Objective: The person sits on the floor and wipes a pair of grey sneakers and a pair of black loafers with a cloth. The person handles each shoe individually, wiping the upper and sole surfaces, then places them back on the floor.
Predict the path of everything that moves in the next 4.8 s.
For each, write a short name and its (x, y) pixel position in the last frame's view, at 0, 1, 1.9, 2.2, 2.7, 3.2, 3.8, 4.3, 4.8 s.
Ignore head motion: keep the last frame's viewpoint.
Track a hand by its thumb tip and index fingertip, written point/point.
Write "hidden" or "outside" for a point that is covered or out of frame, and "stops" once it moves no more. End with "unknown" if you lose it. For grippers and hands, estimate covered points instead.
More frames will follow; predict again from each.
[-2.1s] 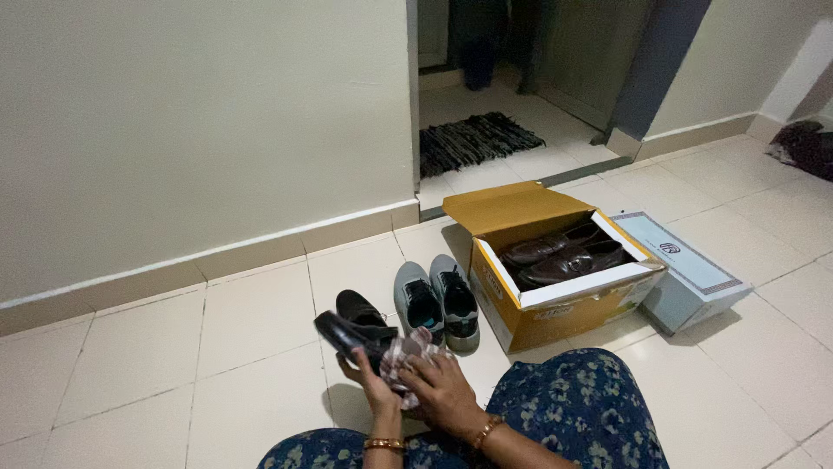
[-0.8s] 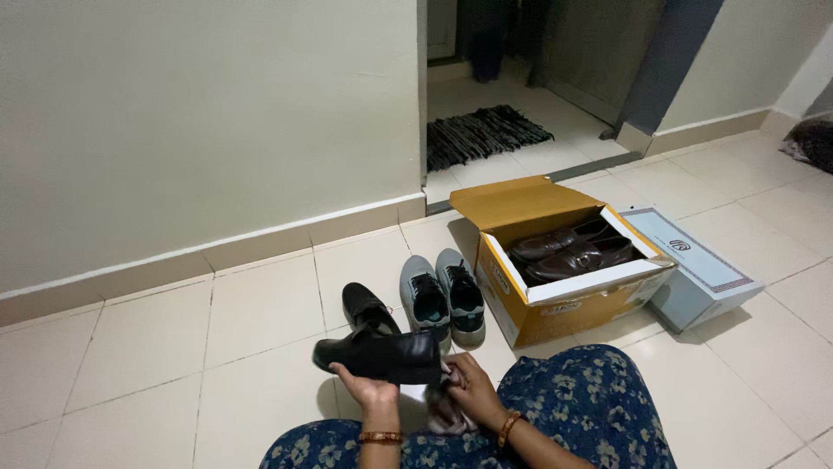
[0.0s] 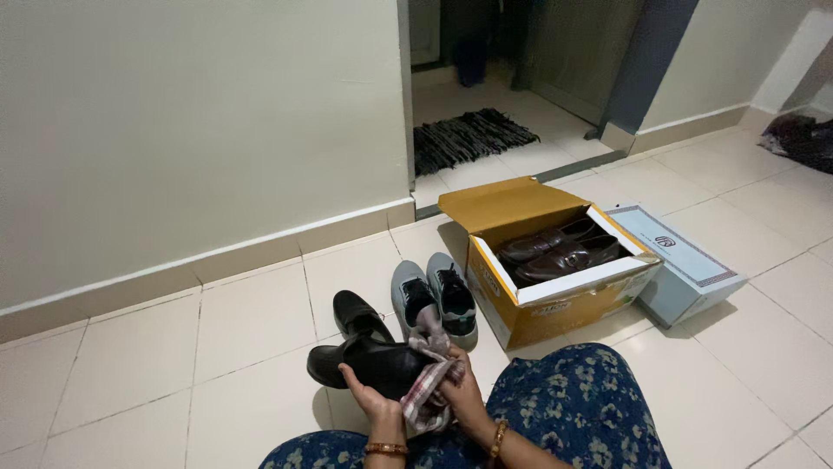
black loafer: (374, 367) (387, 362) (382, 362) (380, 364) (376, 366) (377, 367) (384, 364) (389, 368) (407, 364)
checked cloth: (429, 378) (485, 359) (477, 365) (467, 327) (474, 346) (500, 327) (603, 379) (579, 369) (485, 339)
left hand: (343, 367)/(357, 367) (347, 355)/(370, 338) (345, 359)/(363, 343) (340, 360)/(362, 341) (336, 364)/(356, 344) (340, 363)/(359, 343) (349, 368)/(364, 350) (355, 365)/(370, 351) (374, 353)/(391, 344)
right hand: (435, 372)/(443, 345) (499, 326)/(493, 322) (495, 337)/(485, 325) (488, 304)/(489, 281) (483, 303)/(480, 288) (548, 276)/(545, 259) (607, 311)/(603, 298) (575, 409)/(570, 369) (514, 360)/(507, 325)

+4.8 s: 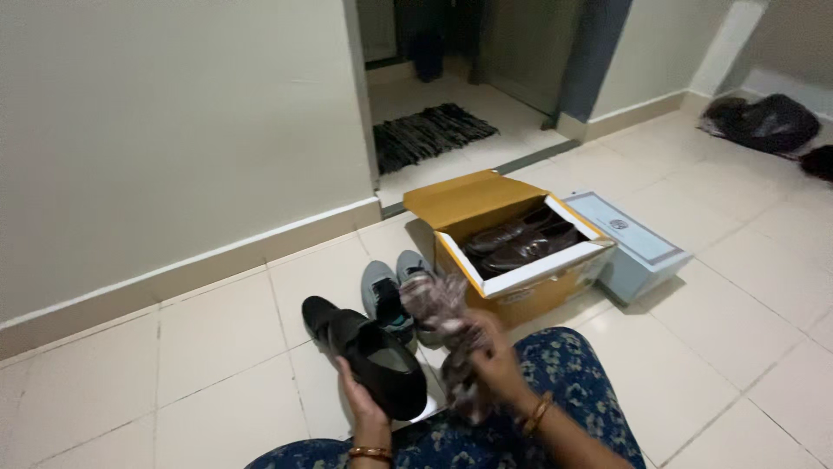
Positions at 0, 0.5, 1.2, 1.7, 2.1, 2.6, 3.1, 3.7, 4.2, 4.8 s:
black loafer: (374, 365) (364, 366) (373, 365) (370, 364) (385, 363) (378, 361) (366, 363) (384, 358) (371, 350) (341, 351)
checked cloth: (446, 332) (420, 365) (571, 348) (562, 363) (508, 369) (415, 359) (396, 364) (408, 336) (394, 383) (382, 380)
left hand: (338, 357)/(357, 346) (324, 361)/(352, 342) (336, 360)/(367, 341) (334, 359)/(352, 345) (349, 353)/(371, 343) (348, 355)/(377, 343) (335, 358)/(361, 344) (358, 352)/(387, 345) (339, 348)/(377, 340) (319, 355)/(332, 349)
right hand: (475, 350)/(466, 316) (417, 335)/(414, 326) (519, 364)/(535, 329) (573, 397)/(558, 331) (507, 371)/(507, 335) (412, 351)/(413, 327) (398, 367)/(395, 342) (409, 340)/(409, 312) (404, 412)/(401, 383) (392, 426)/(387, 392)

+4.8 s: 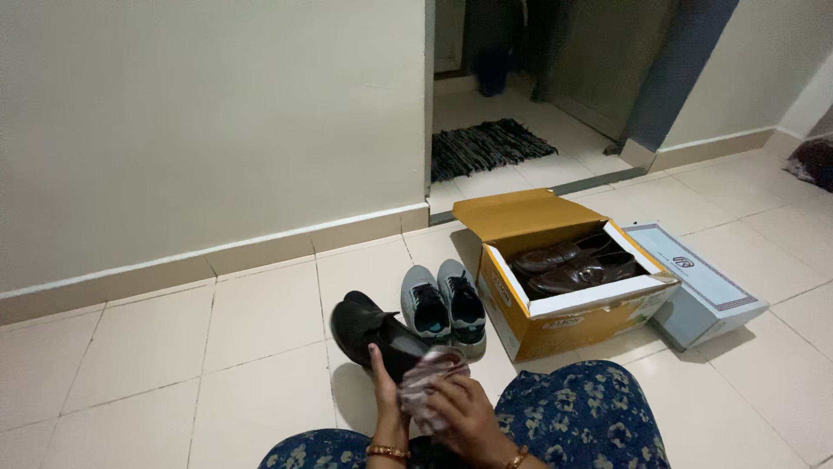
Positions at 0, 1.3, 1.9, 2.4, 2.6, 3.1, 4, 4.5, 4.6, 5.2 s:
black loafer: (388, 348) (395, 326) (387, 338) (441, 357) (441, 359) (443, 362) (453, 370) (447, 372) stops
checked cloth: (428, 383) (412, 363) (463, 396) (458, 355) (461, 353) (468, 355) (461, 349) (463, 341) (467, 342) (482, 350)
left hand: (369, 348)/(378, 345) (392, 366)/(380, 343) (361, 354)/(356, 333) (419, 366)/(437, 356) (420, 366)/(436, 352) (425, 367)/(431, 350) (428, 365)/(442, 352) (417, 362)/(438, 362) (416, 361)/(443, 364) (408, 358)/(453, 360)
right hand: (432, 431)/(432, 396) (419, 393)/(422, 355) (466, 414)/(457, 375) (465, 397)/(457, 362) (462, 398)/(457, 365) (470, 384)/(468, 353) (458, 388)/(455, 355) (473, 375)/(465, 346) (472, 373)/(467, 341) (486, 364)/(484, 334)

